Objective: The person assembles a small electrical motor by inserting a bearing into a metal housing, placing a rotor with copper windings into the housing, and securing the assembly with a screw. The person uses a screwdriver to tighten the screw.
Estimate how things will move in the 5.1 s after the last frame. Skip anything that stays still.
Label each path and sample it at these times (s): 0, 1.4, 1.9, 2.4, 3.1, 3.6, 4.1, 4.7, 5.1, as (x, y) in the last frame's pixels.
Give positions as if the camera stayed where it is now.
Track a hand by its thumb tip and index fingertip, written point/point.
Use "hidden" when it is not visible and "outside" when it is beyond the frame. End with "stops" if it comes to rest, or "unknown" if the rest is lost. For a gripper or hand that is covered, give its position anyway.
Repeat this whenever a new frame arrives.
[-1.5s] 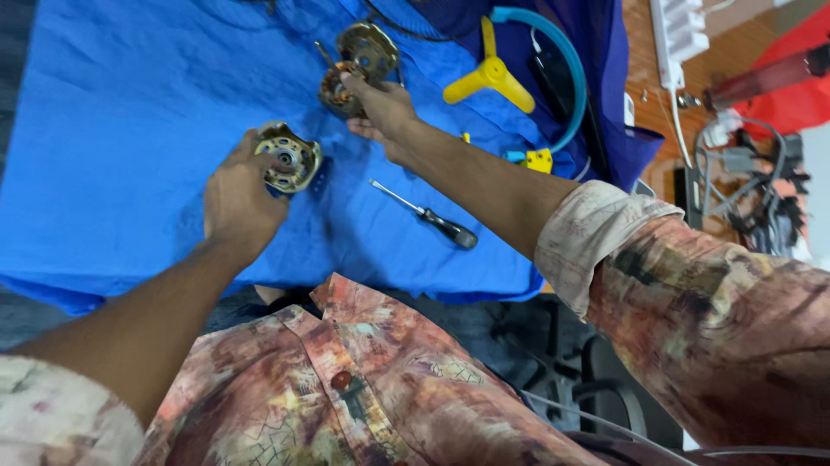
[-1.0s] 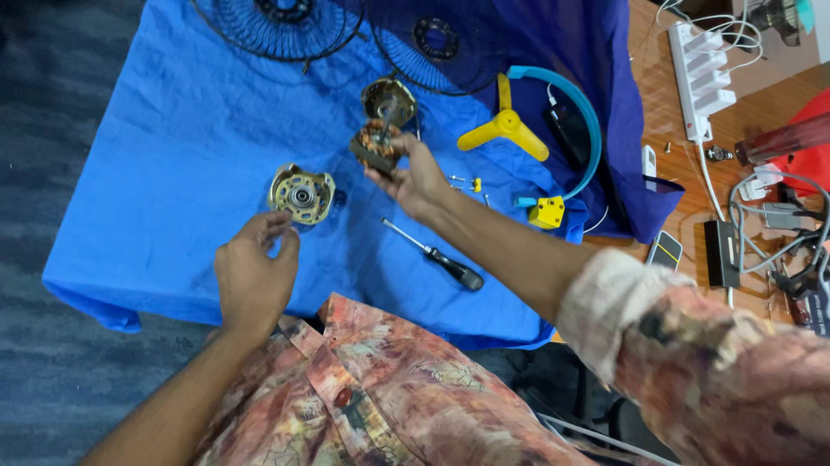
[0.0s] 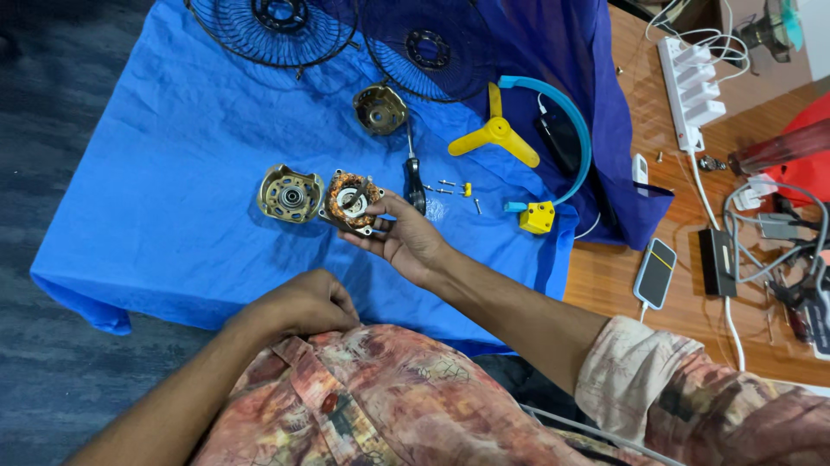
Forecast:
brass-colored motor end housing with bearing: (290, 195) (290, 195) (290, 195) (290, 195) (290, 195) (259, 155) (280, 148) (291, 109) (305, 101)
copper-wound motor core with shaft: (353, 203) (356, 188) (347, 200) (323, 215) (342, 186) (342, 195) (354, 182) (366, 178) (363, 178)
left hand: (357, 331)/(346, 329) (332, 165)/(344, 176) (326, 184)/(336, 192) (314, 203)/(310, 213) (235, 170)/(238, 173) (253, 197)/(236, 181) (287, 189)/(289, 191) (312, 167)/(307, 159) (326, 168)/(323, 148)
right hand: (371, 209)/(361, 196) (373, 193)/(369, 180) (341, 206)/(364, 196) (311, 248)/(340, 174) (324, 198)/(340, 175) (316, 221)/(346, 165) (331, 211)/(365, 155) (342, 207)/(379, 152) (344, 192)/(386, 159)

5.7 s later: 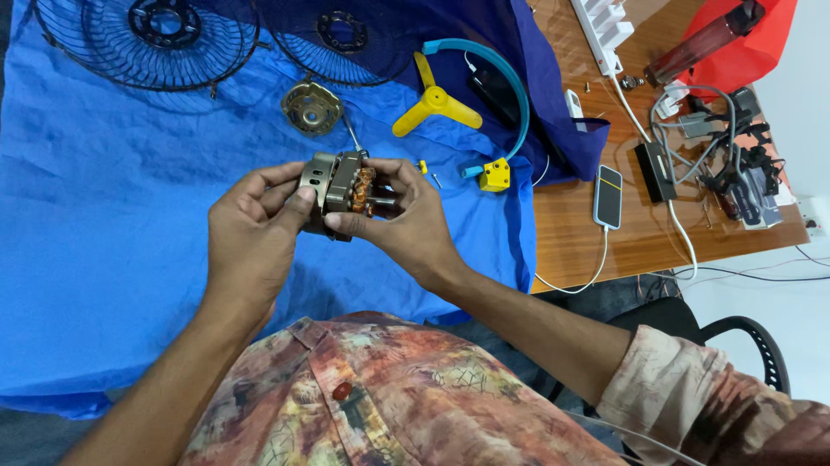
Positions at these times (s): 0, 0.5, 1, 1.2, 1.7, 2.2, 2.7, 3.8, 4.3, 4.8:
brass-colored motor end housing with bearing: (318, 192) (319, 184) (322, 174) (315, 173) (295, 182) (289, 187) (299, 153) (298, 181) (255, 197) (295, 196)
copper-wound motor core with shaft: (349, 192) (351, 187) (363, 181) (356, 176) (334, 178) (330, 183) (346, 162) (346, 154) (311, 171) (339, 165)
left hand: (308, 191)/(308, 167) (314, 176)/(301, 154) (340, 179)/(297, 126) (326, 164)/(308, 129) (289, 147)/(302, 146) (287, 164)/(299, 148) (304, 155)/(318, 137) (286, 107)/(316, 115) (226, 137)/(307, 126) (222, 143)/(346, 144)
right hand: (334, 222)/(358, 168) (338, 216)/(361, 154) (367, 193)/(347, 157) (353, 193)/(345, 146) (319, 213)/(338, 140) (323, 219)/(328, 142) (335, 198)/(343, 118) (326, 196)/(338, 114) (270, 245)/(329, 84) (312, 217)/(334, 128)

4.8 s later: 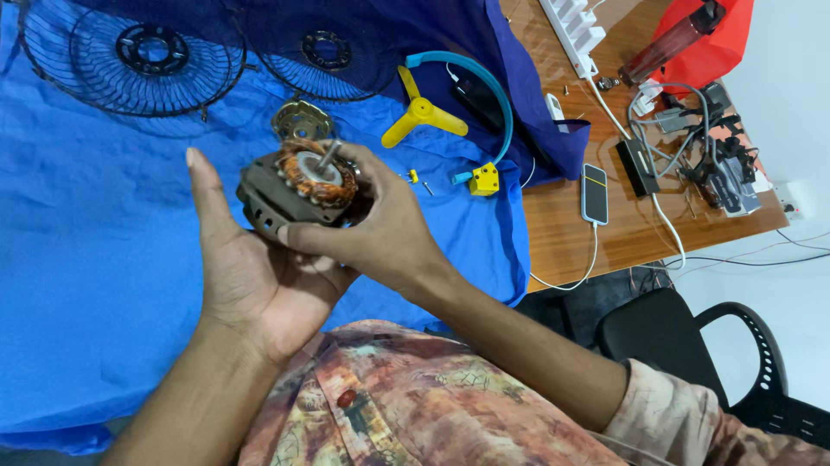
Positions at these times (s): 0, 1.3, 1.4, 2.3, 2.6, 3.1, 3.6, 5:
brass-colored motor end housing with bearing: (263, 216) (304, 183) (298, 186) (278, 252) (285, 271) (281, 283) (278, 290) (225, 257)
copper-wound motor core with shaft: (309, 181) (339, 170) (336, 174) (284, 210) (277, 228) (276, 242) (274, 248) (255, 287)
slotted metal motor end cover: (302, 123) (302, 123) (302, 123) (302, 123) (302, 123) (302, 123) (307, 128) (268, 236)
left hand: (188, 169)/(316, 160) (269, 194)/(282, 198) (267, 199)/(276, 200) (277, 215)/(283, 205) (270, 228)/(277, 217) (245, 226)/(265, 225) (238, 232)/(267, 228) (197, 220)/(261, 220)
right hand: (283, 235)/(302, 145) (339, 200)/(326, 177) (327, 207)/(330, 173) (289, 239)/(320, 159) (306, 203)/(288, 209) (294, 212)/(284, 225) (331, 180)/(310, 142) (336, 213)/(309, 210)

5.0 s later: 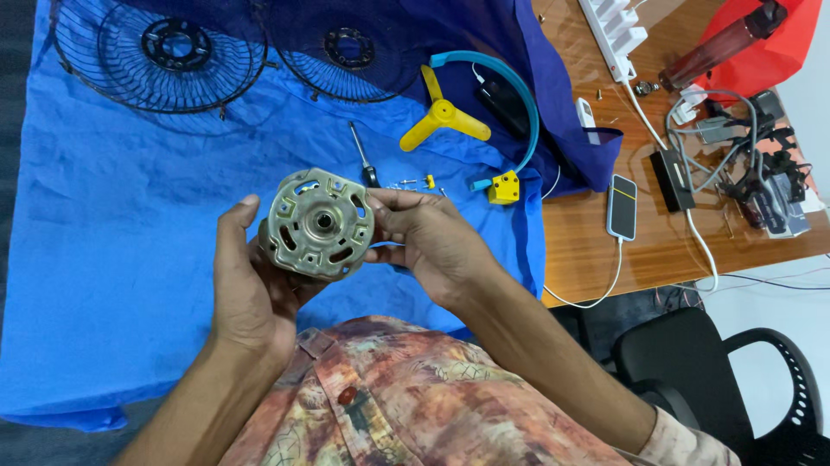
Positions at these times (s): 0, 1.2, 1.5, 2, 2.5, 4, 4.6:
brass-colored motor end housing with bearing: (270, 243) (275, 242) (277, 232) (280, 222) (271, 224) (269, 231) (259, 231)
copper-wound motor core with shaft: (296, 274) (285, 238) (288, 224) (292, 213) (281, 214) hidden hidden
slotted metal motor end cover: (320, 224) (334, 239) (338, 236) (343, 228) (335, 228) (329, 228) (317, 241)
left hand: (247, 205)/(304, 210) (323, 232)/(309, 219) (344, 239)/(310, 199) (351, 227)/(318, 188) (326, 224)/(302, 193) (312, 216)/(318, 204) (300, 218)/(304, 217)
right hand: (376, 207)/(350, 202) (314, 292)/(347, 185) (325, 287)/(351, 184) (333, 280)/(363, 173) (321, 284)/(358, 166) (338, 236)/(337, 206) (327, 231)/(330, 201)

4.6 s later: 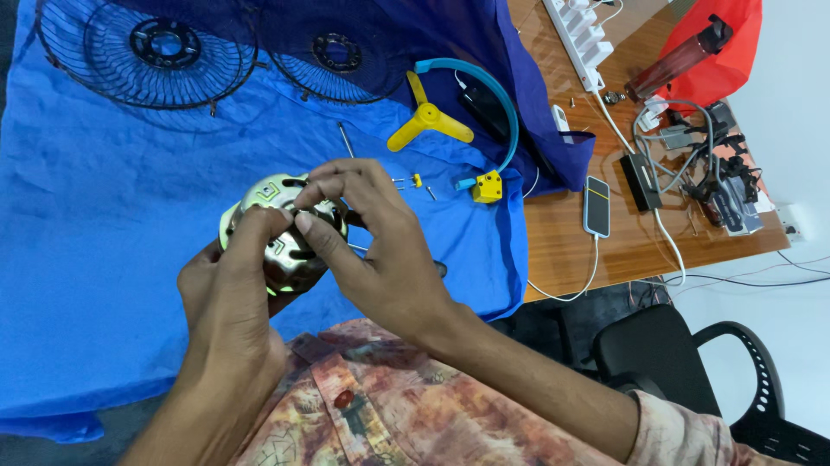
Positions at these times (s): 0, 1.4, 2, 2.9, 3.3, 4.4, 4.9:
brass-colored motor end housing with bearing: (230, 227) (203, 210) hidden hidden hidden (272, 278) (276, 283)
slotted metal motor end cover: (285, 233) (283, 215) (252, 213) (296, 255) (283, 249) (242, 239) (249, 246)
left hand: (274, 213)/(278, 213) (260, 190)/(277, 172) (220, 197)/(235, 187) (289, 242)/(286, 242) (273, 232)/(272, 238) (220, 226)/(226, 232) (236, 231)/(236, 235)
right hand: (301, 226)/(304, 195) (325, 219)/(338, 157) (288, 218)/(279, 223) (324, 252)/(307, 248) (313, 236)/(299, 246) (696, 278)/(662, 296) (605, 256)/(616, 268)

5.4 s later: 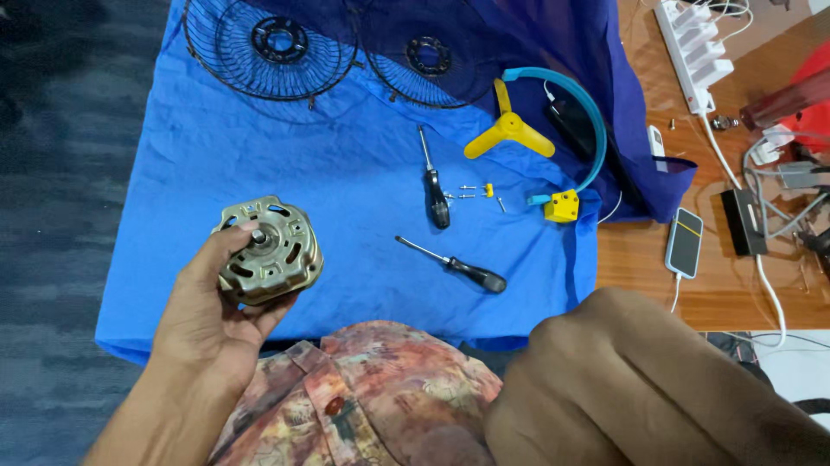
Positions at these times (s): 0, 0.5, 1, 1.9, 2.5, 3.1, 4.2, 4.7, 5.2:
brass-colored motor end housing with bearing: (292, 290) (311, 298) (322, 280) (326, 299) (283, 216) (301, 188) (322, 201) stops
copper-wound motor core with shaft: (275, 287) (296, 294) (314, 272) (319, 291) (296, 223) (312, 200) (333, 208) stops
slotted metal motor end cover: (265, 246) (288, 255) (312, 242) (316, 262) (316, 229) (326, 210) (346, 217) stops
small silver screw: (468, 197) (468, 197) (468, 197) (459, 219) (434, 238) (398, 251) (383, 267) (385, 275) (377, 278)
left hand: (243, 232)/(250, 228) (268, 240)/(278, 240) (302, 231)/(301, 235) (304, 251)/(308, 258) (320, 219)/(284, 214) (336, 227)/(303, 177) (379, 230)/(377, 217) (375, 245)/(376, 244) (372, 256)/(373, 250)
right hand: (779, 413)/(810, 465) (406, 239)/(403, 263) (451, 206)/(451, 212) (462, 220)/(464, 209) (437, 228)/(438, 224) (411, 234)/(411, 230) (394, 242)/(387, 244) (391, 248)/(395, 226) (385, 253)/(378, 268)

